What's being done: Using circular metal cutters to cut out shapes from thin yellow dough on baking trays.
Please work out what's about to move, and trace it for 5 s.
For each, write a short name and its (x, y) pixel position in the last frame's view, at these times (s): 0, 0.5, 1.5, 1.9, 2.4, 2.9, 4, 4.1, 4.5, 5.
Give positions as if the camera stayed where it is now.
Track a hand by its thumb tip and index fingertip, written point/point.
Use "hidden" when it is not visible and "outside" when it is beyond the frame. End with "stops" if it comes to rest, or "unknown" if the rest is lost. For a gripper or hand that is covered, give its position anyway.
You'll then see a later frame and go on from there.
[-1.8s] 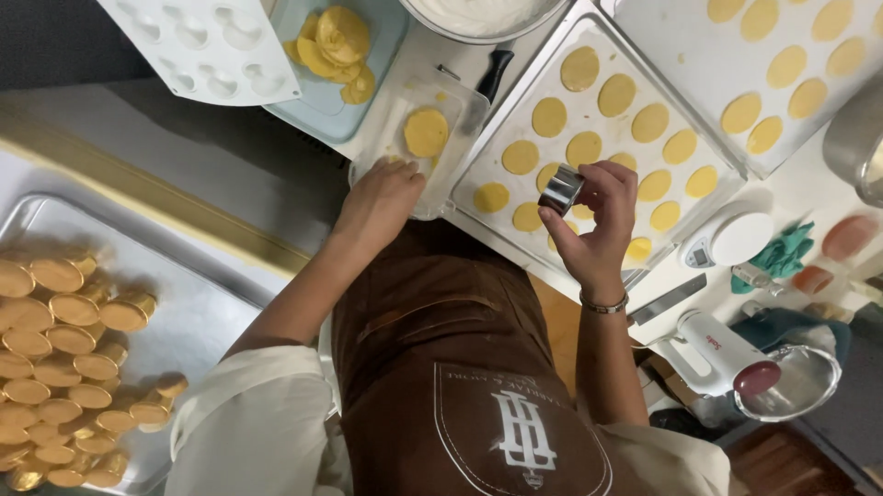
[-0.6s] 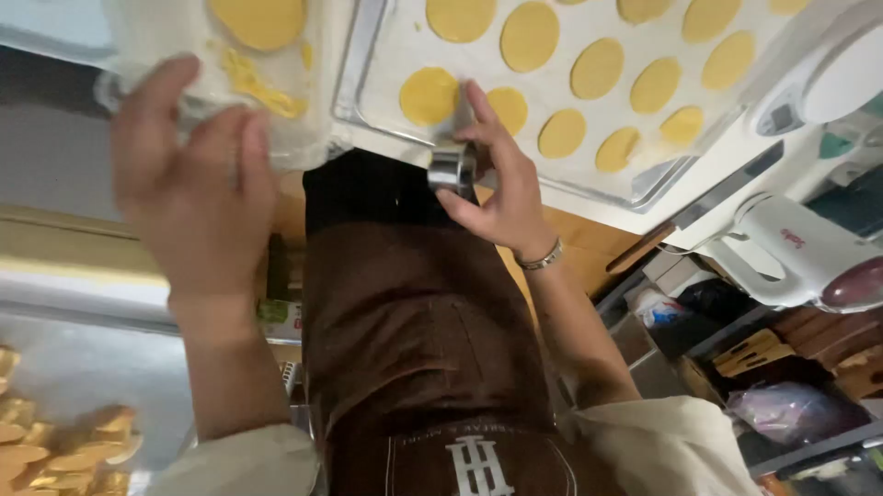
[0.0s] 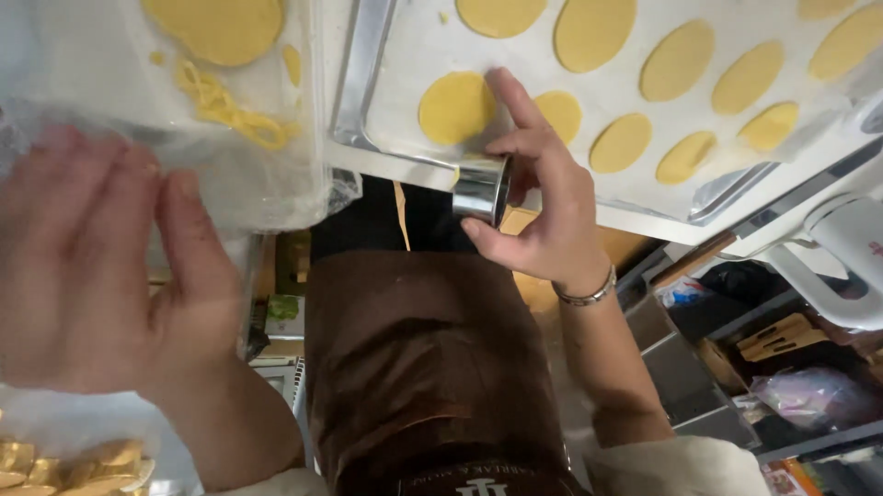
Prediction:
small round metal cutter: (481, 190) (480, 195) (474, 239) (488, 163) (453, 150) (441, 148) (440, 156) stops
left hand: (179, 202)/(160, 178) (240, 248)/(238, 214) (398, 217)/(411, 174) (375, 210)/(388, 173) (368, 208)/(378, 171) (367, 206)/(375, 165) stops
right hand: (464, 215)/(494, 149) (471, 223)/(493, 158) (464, 265)/(482, 199) (465, 200)/(510, 130) (423, 190)/(467, 111) (406, 189)/(458, 112) (420, 188)/(449, 119) (420, 189)/(458, 118) (424, 188)/(464, 125) (424, 192)/(456, 122)

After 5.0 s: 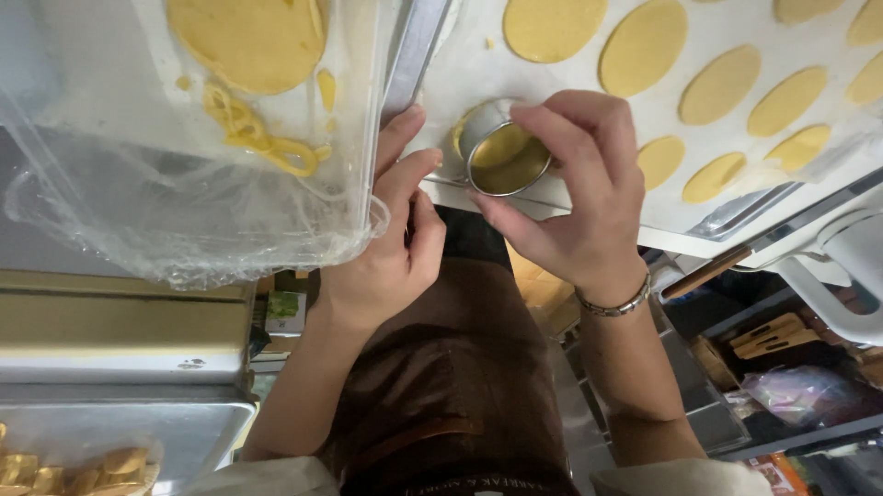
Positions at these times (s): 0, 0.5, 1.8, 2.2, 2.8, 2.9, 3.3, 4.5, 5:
small round metal cutter: (504, 149) (557, 214) (521, 253) (526, 222) (677, 121) (627, 146) (604, 132) (576, 56) (585, 52)
left hand: (415, 197)/(432, 153) (473, 181)/(462, 127) (479, 185)/(450, 126) (474, 191)/(447, 136) (518, 143)/(484, 43) (521, 137)/(487, 34) (528, 114)/(497, 11) (482, 114)/(481, 39) (478, 124)/(480, 52)
right hand: (475, 186)/(522, 111) (552, 244)/(585, 165) (510, 282)/(537, 208) (520, 254)/(556, 174) (679, 157)/(698, 65) (636, 171)/(650, 101) (591, 164)/(618, 88) (526, 102)/outside (523, 97)/outside

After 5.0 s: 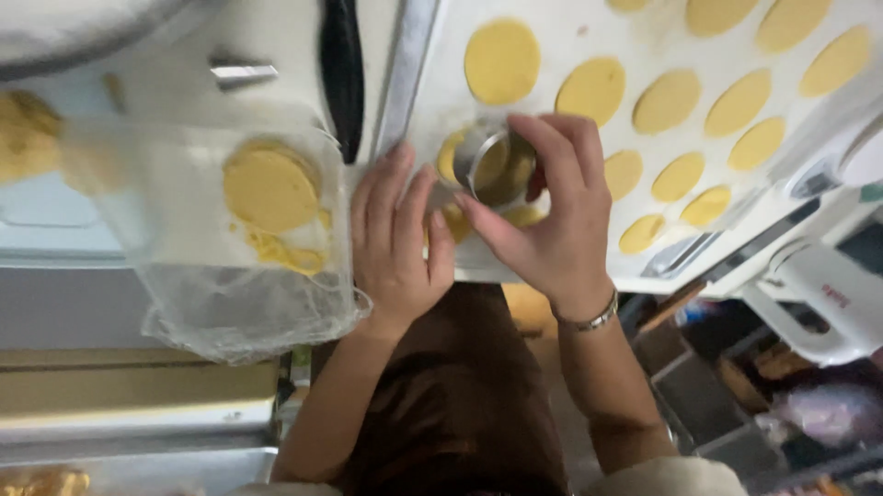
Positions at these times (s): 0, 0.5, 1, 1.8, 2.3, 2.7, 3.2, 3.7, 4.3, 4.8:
small round metal cutter: (494, 164) (436, 207) (419, 236) (410, 242) stops
large round metal cutter: hidden hidden hidden (496, 162) (504, 159) (497, 160) (502, 155) (503, 161) (556, 101) (538, 55)
left hand: (433, 213)/(423, 170) (461, 237)/(408, 176) (443, 258)/(392, 200) (444, 260)/(382, 210) (442, 258)/(379, 210) (442, 256)/(374, 212) (441, 258)/(375, 211) (442, 255)/(380, 207) stops
right hand: (459, 195)/(515, 122) (456, 168)/(509, 64) unknown

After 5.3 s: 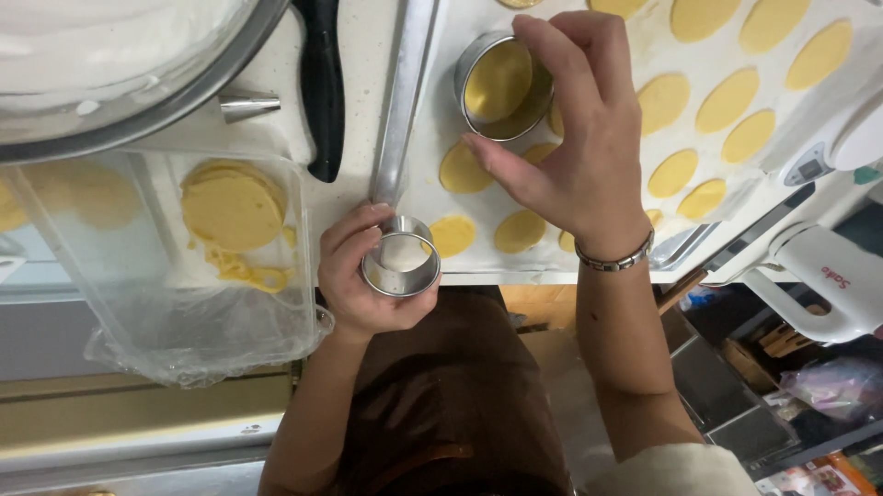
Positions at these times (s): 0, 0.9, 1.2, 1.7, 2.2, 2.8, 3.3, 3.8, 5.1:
large round metal cutter: (504, 87) (508, 78) (508, 74) (509, 80) (573, 23) outside outside outside outside
right hand: (471, 141)/(530, 40) (477, 132)/(533, 27) (473, 128)/(531, 24) (480, 133)/(531, 27) (513, 93)/outside (505, 3)/outside (508, 10)/outside (514, 1)/outside (619, 19)/outside

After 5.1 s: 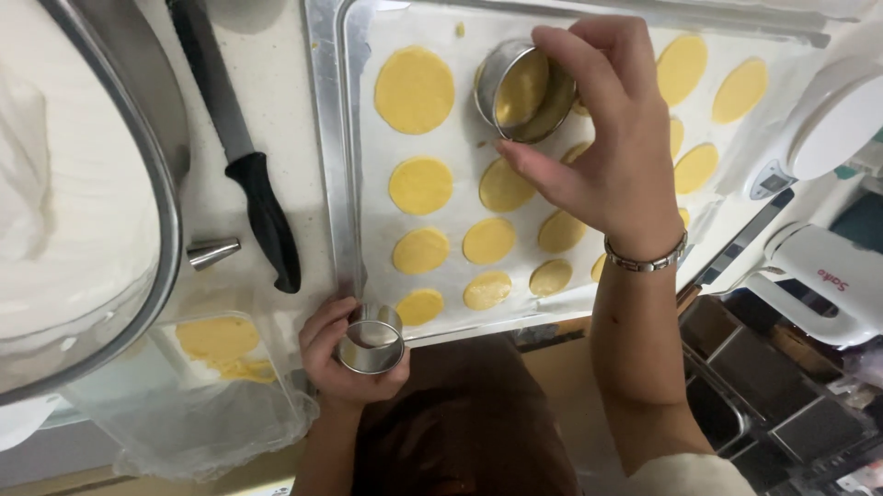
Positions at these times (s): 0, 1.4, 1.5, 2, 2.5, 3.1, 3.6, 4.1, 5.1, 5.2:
large round metal cutter: (524, 91) (530, 98) (530, 87) (539, 92) (527, 102) (530, 93) (406, 102) (414, 99) (415, 102) (407, 108)
right hand: (500, 144)/(546, 46) (505, 144)/(548, 48) (501, 142)/(547, 46) (503, 145)/(561, 47) (497, 145)/(553, 51) (488, 146)/(543, 43) (390, 159)/(407, 51) (402, 159)/(408, 52) stops

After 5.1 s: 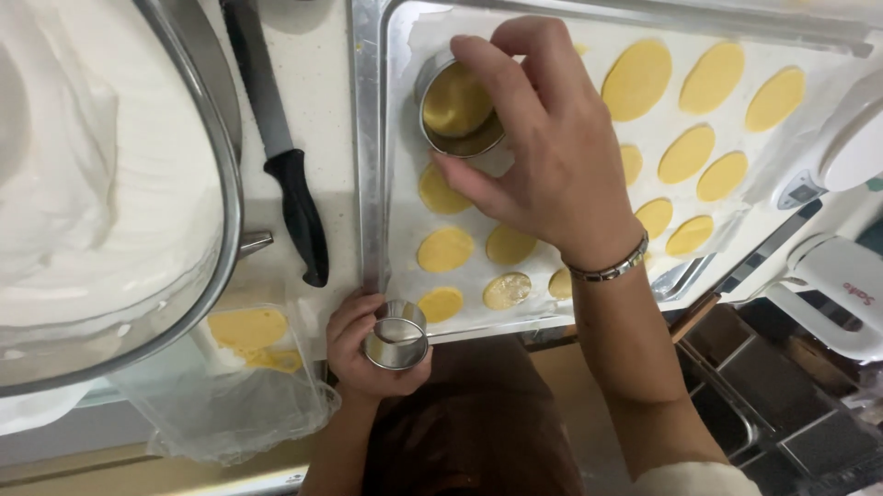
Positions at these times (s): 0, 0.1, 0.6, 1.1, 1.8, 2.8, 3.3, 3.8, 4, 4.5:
large round metal cutter: (462, 105) (454, 111) (465, 109) (459, 110) (469, 105) (458, 109) (455, 105) (501, 167) (695, 134) (709, 113)
right hand: (447, 156)/(467, 54) (445, 158)/(465, 54) (443, 160)/(469, 57) (441, 156)/(472, 56) (446, 162)/(466, 56) (445, 160)/(464, 53) (449, 155)/(461, 52) (488, 205)/(530, 112) (628, 177)/(717, 94) (662, 145)/(753, 84)

